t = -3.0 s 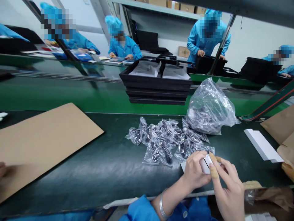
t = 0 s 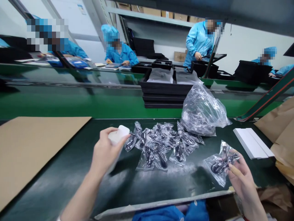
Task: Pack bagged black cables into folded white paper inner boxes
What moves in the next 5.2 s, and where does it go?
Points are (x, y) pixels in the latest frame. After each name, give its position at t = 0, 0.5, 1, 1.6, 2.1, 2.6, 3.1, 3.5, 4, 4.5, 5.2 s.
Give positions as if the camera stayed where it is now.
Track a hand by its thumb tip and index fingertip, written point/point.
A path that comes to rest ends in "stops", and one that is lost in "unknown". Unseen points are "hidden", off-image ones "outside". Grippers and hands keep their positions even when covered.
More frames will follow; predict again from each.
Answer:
white paper inner box: (116, 139) (199, 169) (203, 173) (201, 168) (200, 168) (211, 170) (206, 171) (203, 170) (203, 168) (236, 142) (238, 144)
bagged black cable: (221, 164) (236, 183) (221, 179) (206, 168) (216, 174) hidden hidden hidden hidden hidden hidden
large clear bag of cables: (204, 110) (204, 110) (204, 110) (204, 110) (204, 110) (204, 110) (204, 110) (204, 110) (204, 110) (204, 110) (201, 118)
left hand: (132, 137)/(120, 132) (210, 177)/(199, 158) (210, 180)/(203, 172) (205, 173)/(196, 160) (204, 173)/(197, 162) (216, 176)/(206, 157) (212, 176)/(206, 157) (209, 176)/(203, 157) (204, 176)/(200, 157) (156, 171)/(149, 160) (138, 178)/(138, 173)
right hand: (228, 162)/(227, 150) (235, 187)/(249, 179) (219, 189)/(221, 184) (207, 174)/(202, 168) (202, 177)/(200, 174) (226, 173)/(214, 165) (209, 175)/(205, 162) (202, 181)/(199, 171) (217, 168)/(208, 156) (241, 157)/(242, 158) (191, 116)/(193, 113)

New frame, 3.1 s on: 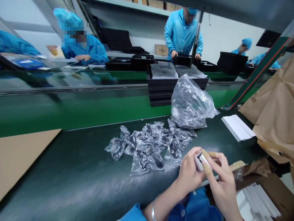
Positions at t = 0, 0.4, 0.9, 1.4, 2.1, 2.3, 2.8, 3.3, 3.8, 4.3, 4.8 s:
white paper inner box: (201, 161) (199, 162) (199, 159) (225, 129) (227, 130) stops
large clear bag of cables: (192, 104) (192, 104) (192, 104) (192, 104) (190, 112) (191, 112) (191, 106) (191, 106) (190, 115) (192, 118) (188, 119)
handful of bagged black cables: hidden hidden hidden hidden hidden hidden (215, 82) (164, 154) (167, 153) stops
left hand: (207, 165)/(199, 149) (204, 166)/(197, 149) (200, 167)/(194, 150) (151, 173)/(142, 164) (133, 185)/(133, 180) (132, 187)/(134, 182) (131, 185)/(134, 181) (160, 147)/(163, 141) (179, 98)/(177, 98) (180, 95)/(177, 93) (181, 102)/(179, 100)
right hand: (205, 165)/(200, 154) (199, 172)/(195, 163) (211, 157)/(202, 147) (230, 141)/(231, 142) (181, 111)/(182, 107) (181, 114)/(183, 110) (210, 81)/(213, 83) (168, 158)/(166, 143) (199, 108)/(199, 108) unknown

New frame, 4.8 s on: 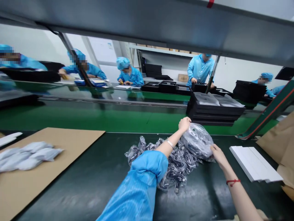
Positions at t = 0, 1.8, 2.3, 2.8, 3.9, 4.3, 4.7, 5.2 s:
large full clear bag of cables: hidden hidden hidden (270, 102) (232, 142) (234, 145) stops

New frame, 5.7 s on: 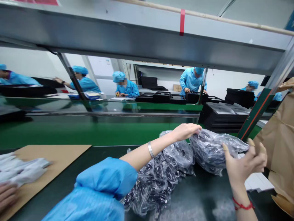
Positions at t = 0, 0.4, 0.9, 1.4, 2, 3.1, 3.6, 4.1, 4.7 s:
large full clear bag of cables: (215, 151) (209, 147) (207, 149) (205, 149) (205, 147) (201, 140) (201, 139) (207, 144) (208, 143)
left hand: (197, 132)/(201, 131) (202, 109)/(206, 110) (215, 130)/(212, 137) (223, 139)/(216, 141) (214, 140)/(217, 146) (215, 140)/(215, 147) (207, 137)/(207, 145) (206, 130)/(201, 128) (189, 130)/(197, 127)
right hand: (222, 143)/(235, 137) (225, 134)/(223, 131) (223, 150)/(220, 146) (217, 146)/(217, 142) (215, 138)/(215, 141) (214, 137)/(217, 145) (211, 138)/(218, 148) (222, 129)/(223, 126) (224, 130)/(224, 121)

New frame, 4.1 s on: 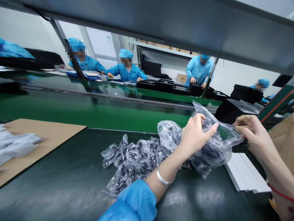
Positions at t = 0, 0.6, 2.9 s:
left hand: (213, 126)/(206, 123) (192, 124)/(201, 121) outside
right hand: (232, 127)/(233, 124) (234, 129)/(236, 118) (200, 157)/(217, 153)

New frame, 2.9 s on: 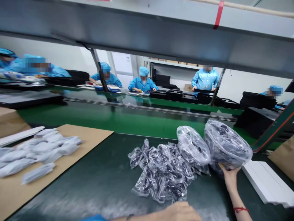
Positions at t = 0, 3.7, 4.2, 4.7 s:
large full clear bag of cables: (227, 147) (213, 143) stops
right hand: (219, 161)/(236, 158) (189, 168)/(184, 166) (188, 168)/(185, 165) (186, 171)/(184, 165)

